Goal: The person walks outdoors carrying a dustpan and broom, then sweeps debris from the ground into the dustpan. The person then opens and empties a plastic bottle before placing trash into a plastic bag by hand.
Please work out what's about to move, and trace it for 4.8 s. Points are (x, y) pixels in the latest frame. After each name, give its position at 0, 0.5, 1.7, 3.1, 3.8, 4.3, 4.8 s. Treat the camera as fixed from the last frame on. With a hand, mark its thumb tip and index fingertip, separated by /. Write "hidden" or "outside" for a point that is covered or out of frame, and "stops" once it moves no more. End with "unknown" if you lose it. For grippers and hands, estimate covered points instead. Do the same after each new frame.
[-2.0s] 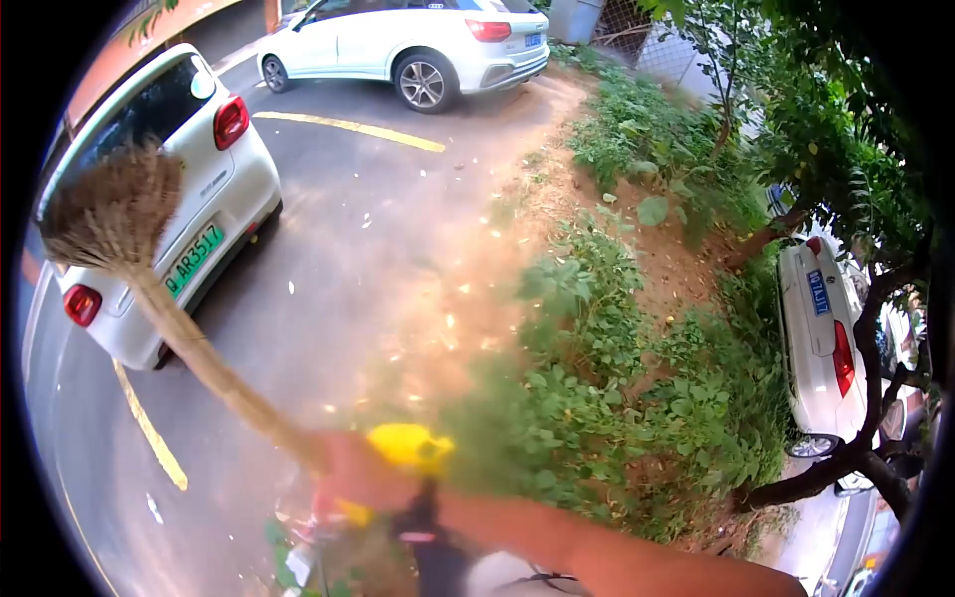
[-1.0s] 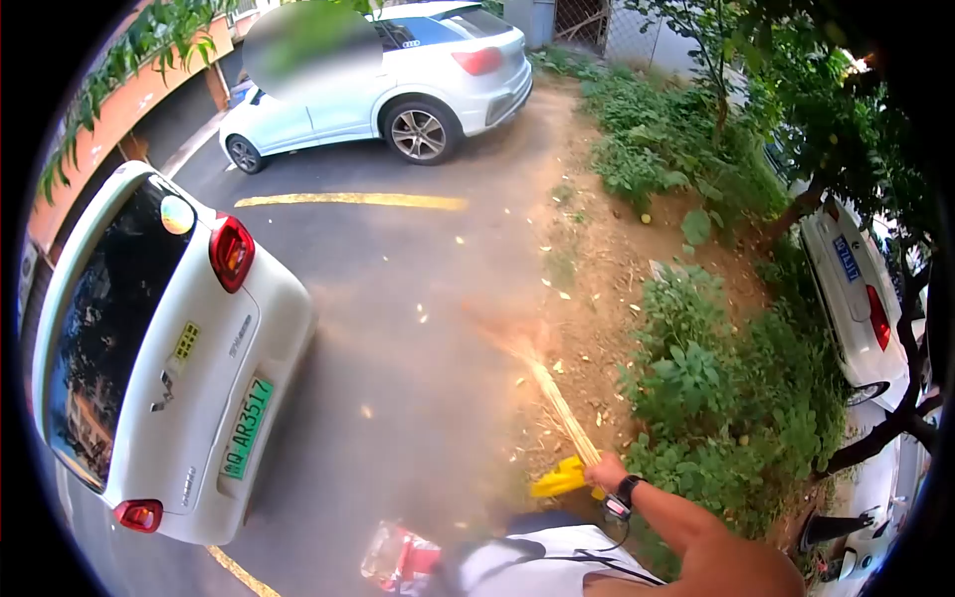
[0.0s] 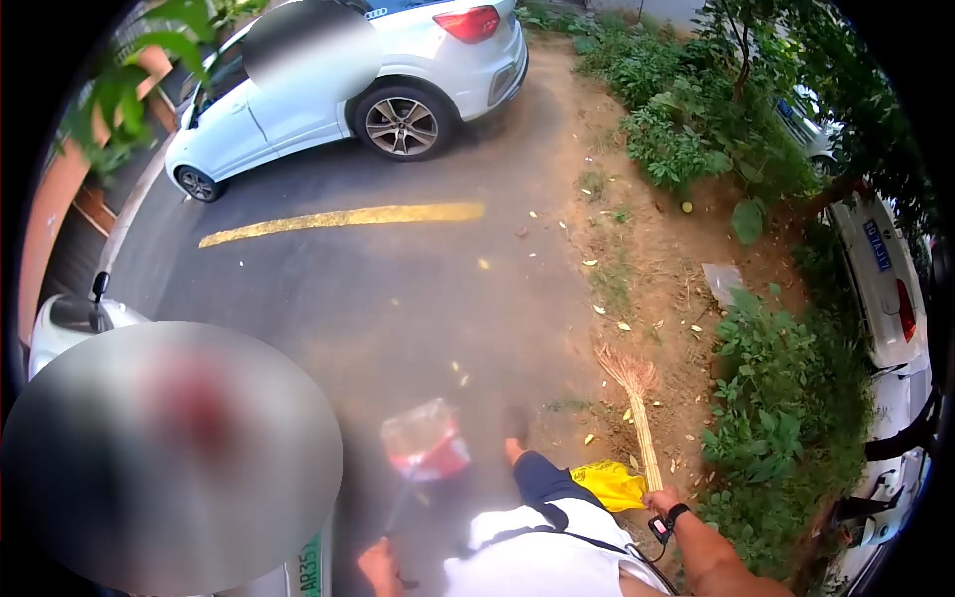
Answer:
straw broom: (639, 409) (597, 310) (551, 205) (515, 205) (524, 209) (560, 229) (507, 226)
red and white long-handled dustpan: (424, 442) (415, 311) (491, 139) (507, 140) (525, 152) (523, 151) (499, 142)
yellow plastic bag: (609, 485) (579, 369) (530, 231) (537, 227) (548, 238) (552, 253) (510, 240)
left hand: (382, 539)/(390, 552) (352, 381)/(357, 394) (455, 139)/(445, 142) (464, 127)/(456, 127) (476, 125)/(470, 122) (476, 123)/(469, 121) (453, 118)/(449, 117)
right hand: (645, 499)/(647, 499) (609, 394)/(614, 389) (534, 226)/(549, 229) (506, 227)/(520, 226) (506, 227)/(518, 232) (536, 238)/(548, 242) (469, 235)/(484, 244)

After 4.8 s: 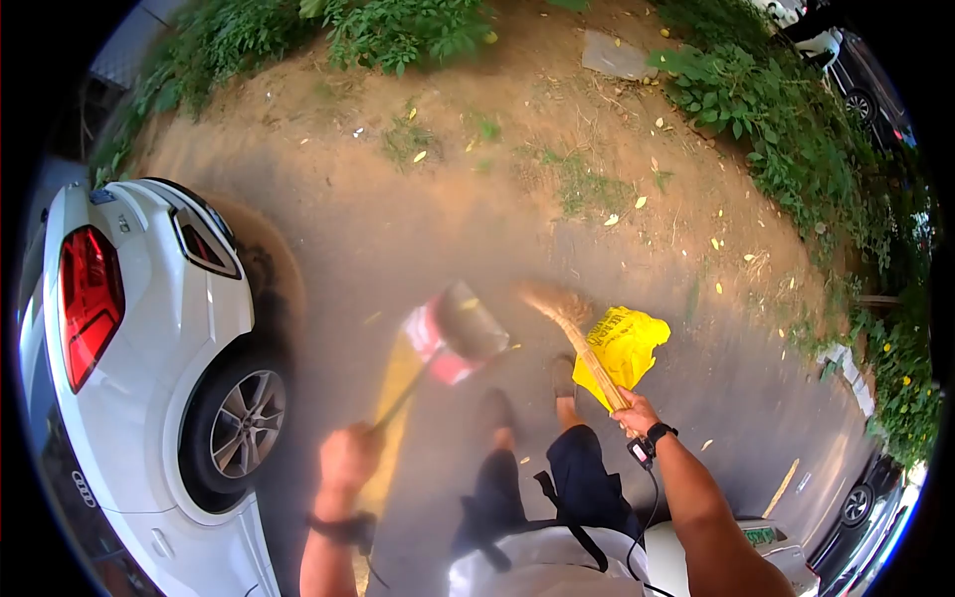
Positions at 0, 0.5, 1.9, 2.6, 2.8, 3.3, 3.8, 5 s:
straw broom: (579, 343) (493, 394) (657, 457) (686, 495) (722, 513) (738, 503) (728, 467) (794, 479)
red and white long-handled dustpan: (455, 334) (458, 377) (700, 441) (704, 455) (721, 464) (772, 454) (790, 442) (824, 407)
yellow plastic bag: (621, 352) (568, 388) (656, 485) (671, 513) (692, 527) (709, 512) (717, 499) (784, 487)
left hand: (379, 439)/(367, 443) (397, 480)/(384, 484) (660, 471)/(650, 468) (671, 468)/(663, 460) (697, 466)/(690, 457) (770, 451)/(768, 444) (795, 436)/(795, 431) (832, 398)/(830, 391)
right hand: (613, 416)/(614, 389) (528, 466)/(525, 448) (619, 495)/(627, 486) (644, 551)/(658, 536) (678, 554)/(690, 543) (717, 520)/(718, 515) (709, 508)/(709, 497) (774, 514)/(775, 511)

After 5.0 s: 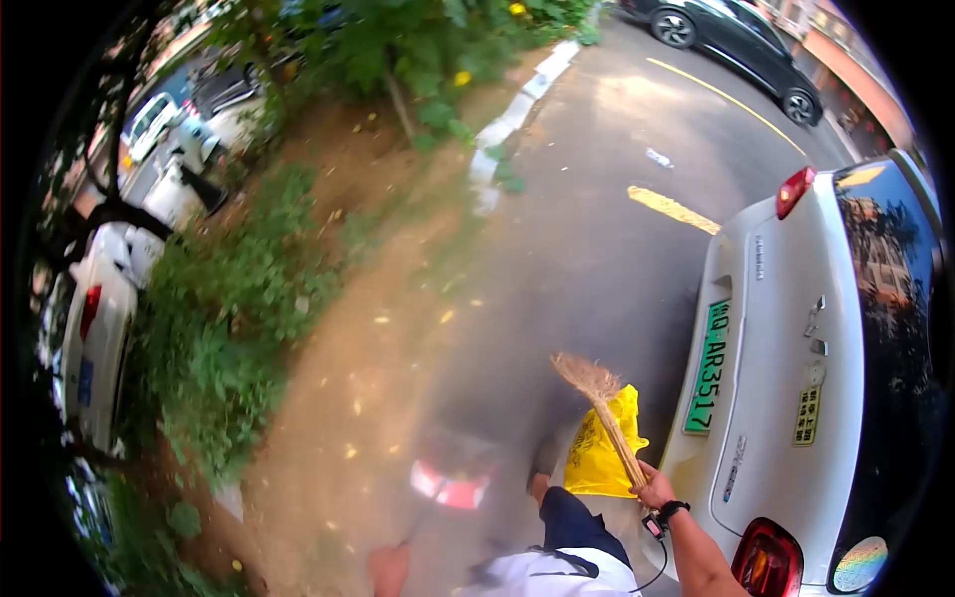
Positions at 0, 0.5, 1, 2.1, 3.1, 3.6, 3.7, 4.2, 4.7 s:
straw broom: (603, 412) (658, 276) (686, 212) hidden (677, 119) (683, 120) (685, 117) (687, 104) (665, 73)
red and white long-handled dustpan: (452, 472) (482, 306) (551, 156) hidden (668, 87) (658, 88) (655, 87) (635, 79) (619, 74)
yellow plastic bag: (603, 452) (655, 340) (676, 243) hidden (704, 128) (702, 126) (700, 124) (683, 118) (678, 93)
small clear plastic bottle: (660, 158) (660, 158) (660, 158) (660, 158) (660, 113) (659, 88) (656, 87) (637, 79) (620, 73)
left hand: (405, 549)/(395, 559) (426, 366)/(414, 383) (499, 171)/(487, 178) unknown
right hand: (631, 493)/(638, 463) (683, 347)/(690, 328) (693, 254)/(701, 251) unknown

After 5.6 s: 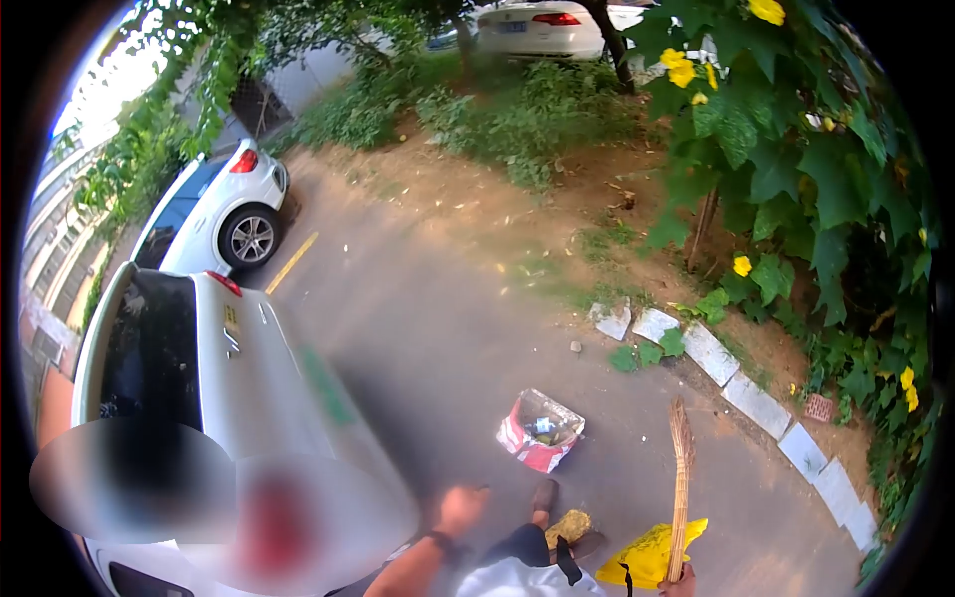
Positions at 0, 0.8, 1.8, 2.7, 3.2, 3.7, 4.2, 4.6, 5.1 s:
straw broom: (682, 485) (622, 349) (527, 271) (465, 258) (466, 257) (483, 247) (465, 263) (477, 240) (446, 213)
red and white long-handled dustpan: (540, 431) (453, 398) (411, 264) (424, 223) (427, 220) (425, 220) (414, 225) (396, 226) (337, 231)
yellow plastic bag: (651, 555) (605, 422) (526, 299) (496, 261) (508, 259) (495, 268) (487, 267) (472, 268) (439, 250)
small clear plastic bottle: (543, 427) (451, 390) (412, 258) hidden hidden (431, 221) (411, 219) (394, 217) (327, 219)
left hand: (487, 493)/(479, 498) (415, 461)/(413, 475) (378, 294)/(371, 305) (402, 236)/(396, 243) (403, 235)/(397, 242) (401, 237)/(395, 242) (398, 241)/(393, 247) (370, 251)/(366, 261) (321, 258)/(321, 269)
right hand: (664, 586)/(683, 562) (644, 446)/(652, 427) (539, 309)/(546, 302) (484, 274)/(490, 269) (476, 270)/(481, 269) (485, 267)/(491, 264) (479, 279)/(484, 277) (489, 261)/(492, 258) (452, 232)/(457, 231)

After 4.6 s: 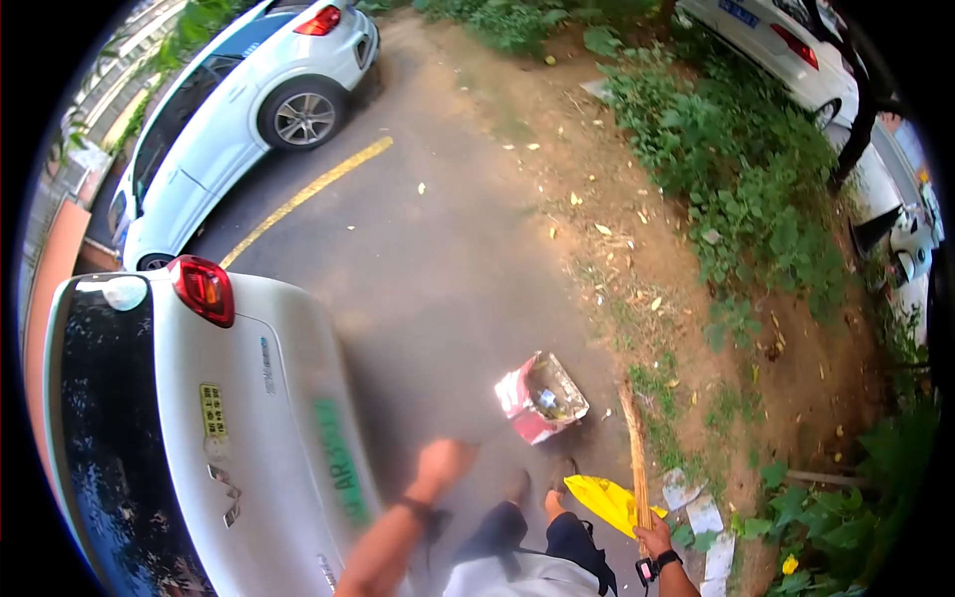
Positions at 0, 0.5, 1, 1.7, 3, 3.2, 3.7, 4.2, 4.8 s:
straw broom: (637, 451) (625, 384) (525, 254) (415, 147) (342, 171) (334, 174) (339, 180) (350, 133) (307, 139)
red and white long-handled dustpan: (540, 398) (415, 333) (324, 230) (294, 180) (296, 176) (293, 179) (284, 181) (253, 172) (204, 206)
yellow plastic bag: (609, 503) (582, 451) (504, 315) (403, 181) (369, 152) (366, 153) (361, 154) (351, 151) (315, 146)
small clear plastic bottle: (546, 398) (417, 330) (325, 227) (294, 178) (297, 175) (293, 178) (284, 180) (253, 171) (204, 205)
left hand: (475, 450)/(461, 456) (373, 407)/(370, 419) (295, 293)/(296, 312) (277, 211)/(274, 222) (271, 198)/(267, 206) (269, 200)/(267, 206) (267, 199)/(266, 207) (236, 197)/(237, 204) (197, 226)/(200, 230)
right hand: (634, 529)/(639, 511) (621, 459)/(625, 441) (527, 316)/(538, 304) (423, 169)/(436, 162) (354, 170)/(360, 167) (344, 179)/(349, 175) (361, 157)/(362, 160) (365, 131)/(369, 130) (316, 138)/(321, 138)

